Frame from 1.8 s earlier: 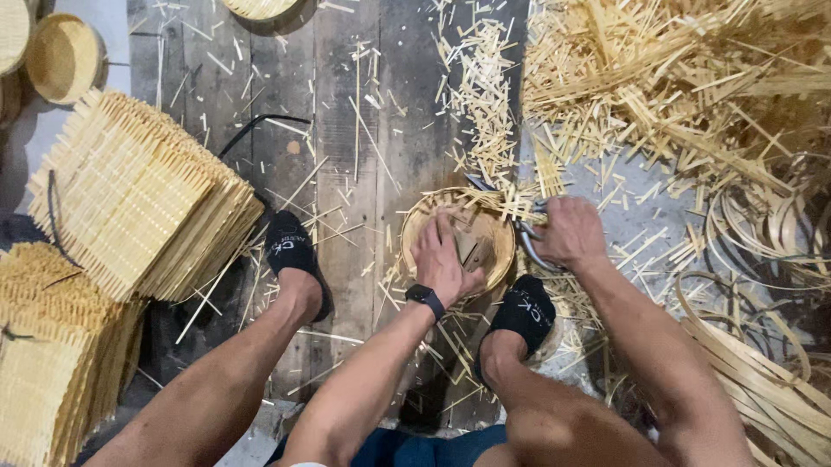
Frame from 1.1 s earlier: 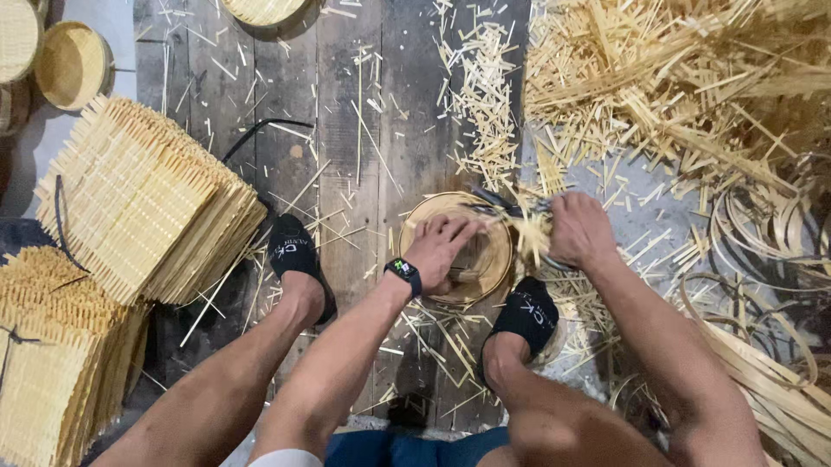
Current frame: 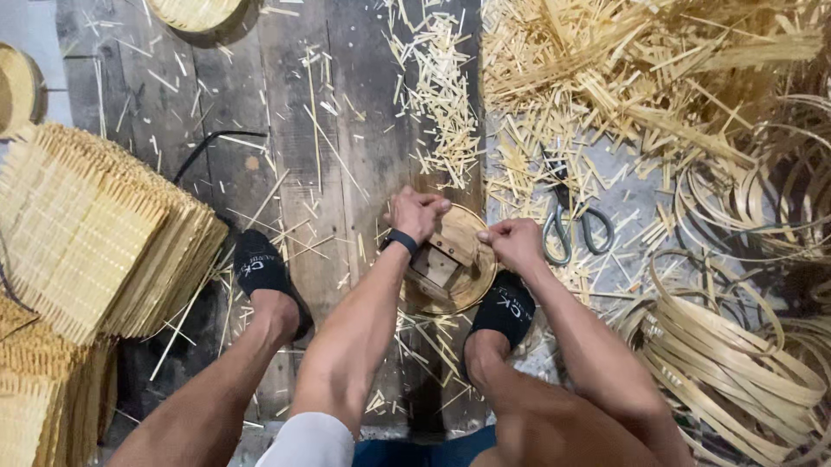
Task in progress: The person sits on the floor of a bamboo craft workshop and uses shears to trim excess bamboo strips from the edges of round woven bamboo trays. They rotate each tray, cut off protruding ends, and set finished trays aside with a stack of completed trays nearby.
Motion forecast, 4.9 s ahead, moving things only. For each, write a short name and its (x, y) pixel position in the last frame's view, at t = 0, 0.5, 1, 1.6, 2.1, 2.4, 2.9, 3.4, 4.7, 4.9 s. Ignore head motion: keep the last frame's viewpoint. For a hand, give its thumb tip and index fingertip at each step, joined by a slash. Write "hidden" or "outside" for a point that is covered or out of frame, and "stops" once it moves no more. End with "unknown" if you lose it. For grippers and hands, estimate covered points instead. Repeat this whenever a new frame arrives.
round wooden mold with handle: (443, 259) (438, 258) (432, 237) (451, 227) (453, 218) (491, 239) (520, 246) (456, 232) (403, 262) hidden
round woven bamboo tray: (441, 258) (438, 257) (431, 240) (438, 218) (435, 210) (366, 200) (317, 82) (296, 48) stops
woven bamboo mat (tray base): hidden hidden hidden hidden hidden hidden hidden hidden (291, 177) (403, 219)
left hand: (449, 203)/(440, 200) (400, 238)/(393, 231) (407, 271)/(416, 266) (422, 248)/(412, 225) (422, 193)/(423, 189) (307, 189)/(325, 182) (334, 137)/(339, 129) (414, 190)/(425, 200) (359, 255)/(364, 230) (411, 303)/(416, 280)
right hand: (479, 234)/(488, 232) (486, 255)/(485, 256) (480, 269)/(475, 276) (447, 260)/(489, 194) (443, 249)/(485, 201) (522, 264)/(528, 210) (556, 275)/(563, 230) (512, 244)/(494, 220) (508, 210)/(492, 209) (476, 212)/(483, 205)

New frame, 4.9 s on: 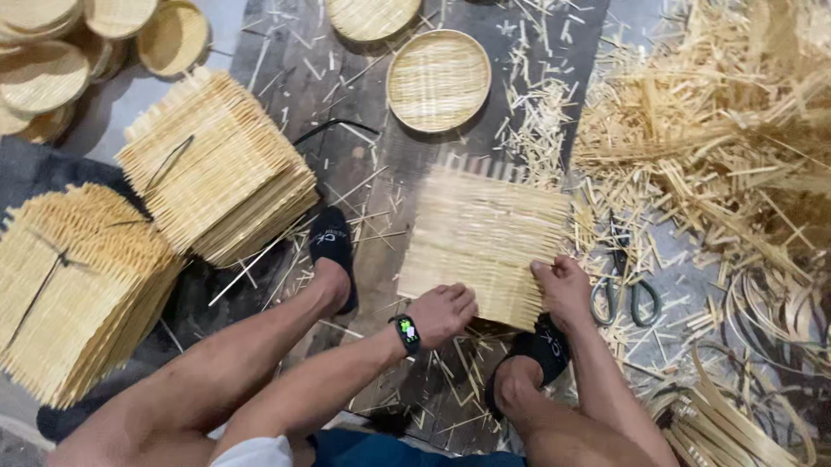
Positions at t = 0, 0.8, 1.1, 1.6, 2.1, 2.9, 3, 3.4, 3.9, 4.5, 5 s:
woven bamboo mat (tray base): (486, 244) (476, 262) (479, 252) stops
thin bamboo hoop: hidden hidden hidden (638, 321) (547, 268) (510, 251) (505, 224) (497, 222) (480, 256) stops
left hand: (462, 322)/(473, 303) (393, 247)/(381, 228) (366, 222)/(335, 201) (553, 228)/(573, 257) (449, 178)/(460, 206) (420, 185)/(428, 214) (408, 180)/(409, 214) (409, 178)/(418, 203) (425, 239)/(422, 231) (427, 237)/(420, 232) (436, 227)/(430, 216)
right hand: (536, 262)/(542, 259) (651, 291)/(674, 280) (729, 359)/(737, 355) (765, 280)/(729, 272) (688, 209)/(624, 227) (632, 231)/(586, 237) (627, 244)/(577, 255) (609, 247)/(581, 238) (537, 258)/(545, 253) (537, 255)/(545, 249) (531, 252)/(543, 240)

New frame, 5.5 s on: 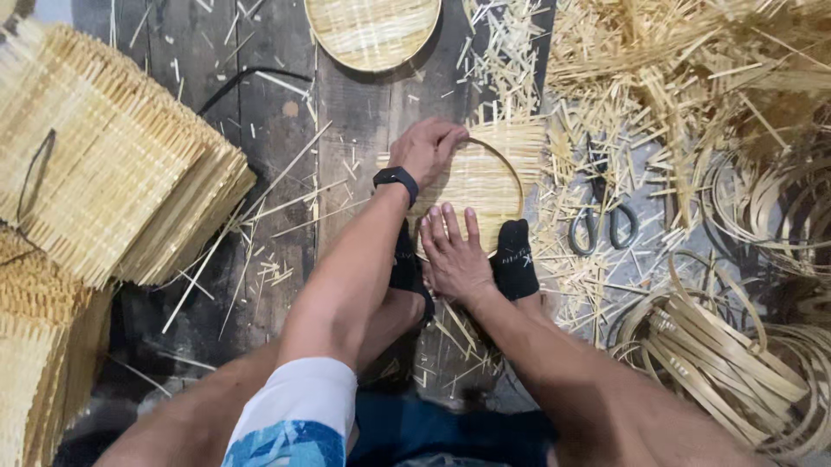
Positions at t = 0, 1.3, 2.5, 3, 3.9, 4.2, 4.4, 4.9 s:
metal shears: (600, 197) (600, 197) (573, 224) (548, 226) (556, 203) (553, 196) (542, 190) (541, 200)
round wooden mold with handle: hidden (472, 186) (468, 201) (464, 206) (479, 212) (487, 212) (491, 209) (480, 215)
woven bamboo mat (tray base): (467, 188) (474, 170) (464, 199) (462, 203) (476, 210) (478, 209) (484, 210) (474, 212)
left hand: (461, 132)/(463, 132) (475, 160)/(458, 130) (480, 230)/(478, 182) (479, 222)/(444, 162) (472, 250)/(492, 183) (489, 253)/(486, 171) (492, 249)/(474, 174) (465, 249)/(483, 181)
right hand: (425, 261)/(427, 220) (637, 204)/(657, 201) (553, 246)/(569, 251) (529, 239)/(526, 251) (553, 212)/(579, 201) (561, 206)/(577, 198) (554, 209)/(582, 193) (554, 203)/(569, 191)

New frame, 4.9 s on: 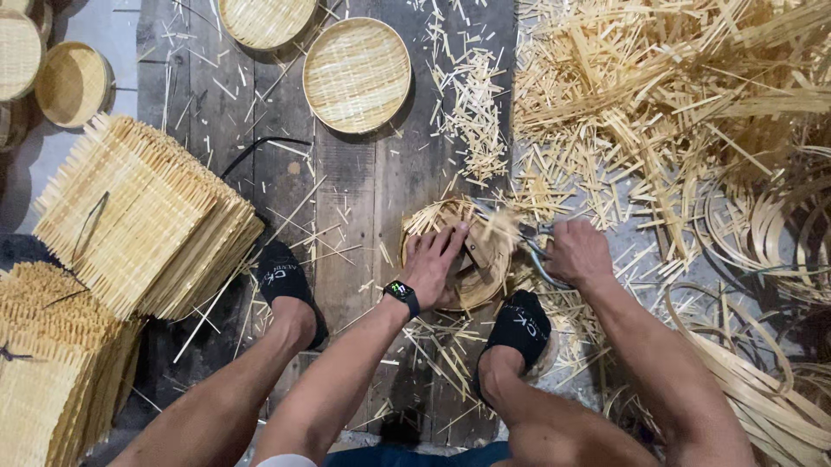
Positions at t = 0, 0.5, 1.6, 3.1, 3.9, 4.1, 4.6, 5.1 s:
metal shears: (530, 241) (545, 262) (527, 237) (525, 237) (519, 233) (569, 212) (578, 218) (578, 218)
round wooden mold with handle: (465, 257) (470, 261) (459, 258) (457, 256) (455, 262) (450, 261) (459, 276) (458, 275)
woven bamboo mat (tray base): (456, 253) (461, 257) (451, 256) (452, 256) (450, 258) (447, 259) (464, 268) (459, 269)
left hand: (454, 291)/(463, 224) (464, 287)/(467, 222) (479, 283)/(439, 220) (459, 294)/(463, 228) (439, 275)/(475, 253) (452, 251)/(451, 211) (474, 219)/(466, 216) (417, 257)/(414, 250)
right hand: (546, 244)/(560, 232) (549, 282)/(588, 277) (543, 248)/(562, 233) (539, 248)/(558, 233) (544, 247)/(553, 236) (569, 240)/(594, 246) (500, 255)/(506, 261) (507, 279)/(506, 279)

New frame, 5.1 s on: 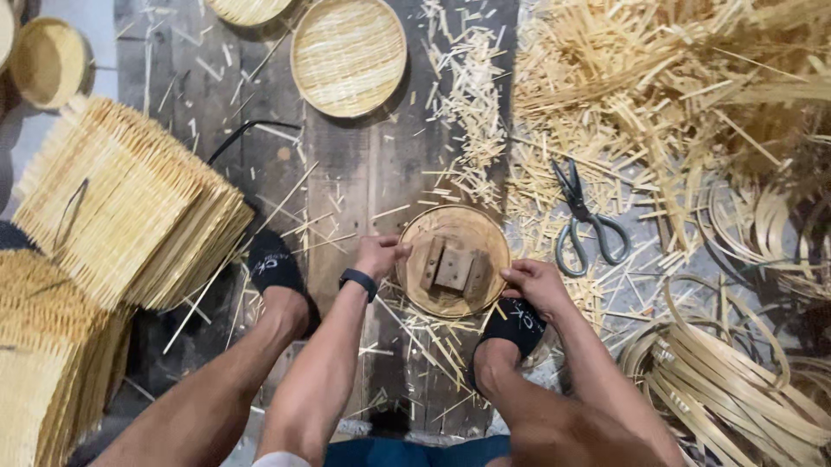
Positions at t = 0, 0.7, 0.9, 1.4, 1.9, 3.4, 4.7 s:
round wooden mold with handle: (453, 265) (453, 241) (445, 239) (496, 248) (551, 254) (459, 211) hidden
woven bamboo mat (tray base): (453, 261) (450, 241) (440, 240) (444, 210) (415, 213) (342, 50) (342, 50)
square woven bamboo mat: hidden hidden hidden hidden hidden (97, 178) (439, 224)
left hand: (412, 246)/(409, 238) (433, 281)/(439, 279) (408, 263)/(411, 254) (412, 207)/(416, 217) (456, 264)/(461, 243) (274, 174)/(267, 138) (387, 222)/(381, 216)
right hand: (502, 270)/(502, 269) (491, 276)/(487, 282) (507, 255)/(507, 254) (539, 250)/(510, 236) (599, 268)/(566, 243) (503, 234)/(492, 241) (497, 228)/(506, 221)

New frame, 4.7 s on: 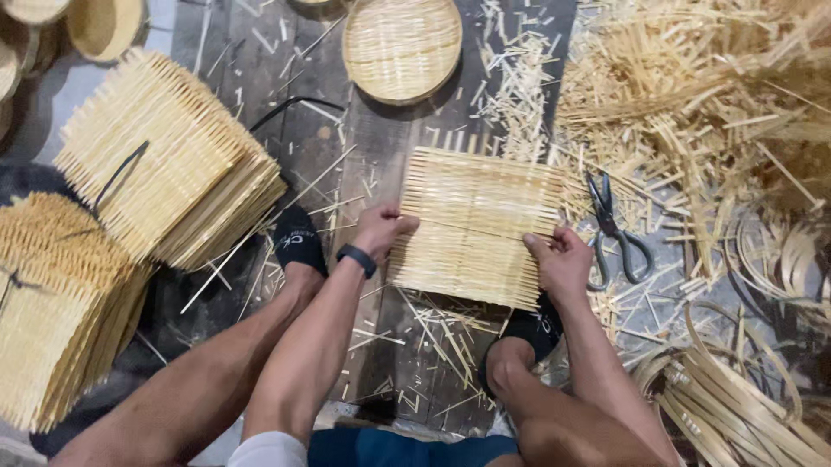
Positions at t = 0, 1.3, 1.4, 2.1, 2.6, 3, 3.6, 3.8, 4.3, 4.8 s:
square woven bamboo mat: (475, 224) (486, 241) stops
thin bamboo hoop: hidden outside outside outside (664, 270) (562, 149) (549, 401) (555, 365) (527, 247) (509, 280)
left hand: (419, 217)/(413, 211) (363, 200)/(348, 181) (372, 198)/(357, 177) (507, 247)/(509, 220) (535, 147)/(548, 181) (433, 112)/(443, 139) (507, 195)/(490, 277) (507, 196)/(509, 261) (442, 156)/(438, 187) (482, 176)/(452, 209)
right hand: (528, 236)/(537, 230) outside outside outside outside (576, 315)/(609, 265) (509, 278)/(516, 270) (510, 257)/(530, 238) (668, 217)/(615, 216) (623, 219)/(630, 263)

